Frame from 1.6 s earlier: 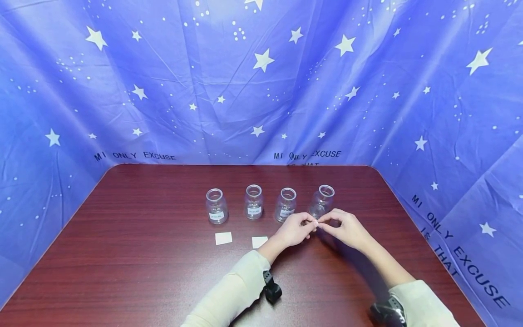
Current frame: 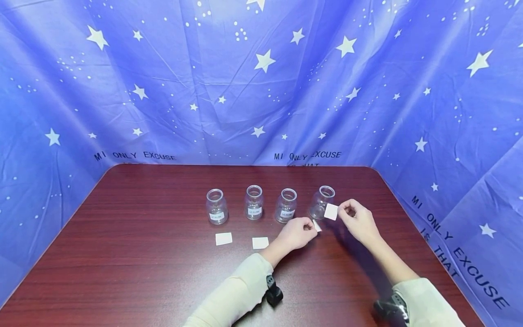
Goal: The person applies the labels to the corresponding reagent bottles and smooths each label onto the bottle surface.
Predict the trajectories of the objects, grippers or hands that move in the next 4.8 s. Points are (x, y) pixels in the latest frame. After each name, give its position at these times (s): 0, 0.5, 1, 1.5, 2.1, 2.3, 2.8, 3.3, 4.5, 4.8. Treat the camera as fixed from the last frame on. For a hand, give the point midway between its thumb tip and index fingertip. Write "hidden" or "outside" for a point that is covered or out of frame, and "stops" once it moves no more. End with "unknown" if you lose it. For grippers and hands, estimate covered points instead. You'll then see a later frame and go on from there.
white adhesive label with writing: (331, 212) (328, 215) (324, 217) (316, 214) (318, 215) (320, 216) (323, 218) (325, 214) stops
left hand: (318, 235) (314, 243) (317, 231) (319, 217) (318, 218) (319, 218) (320, 219) (323, 215) (318, 212) (317, 206)
right hand: (345, 211) (342, 215) (336, 216) (327, 221) (326, 223) (332, 216) (335, 220) (336, 216) (337, 210) (334, 206)

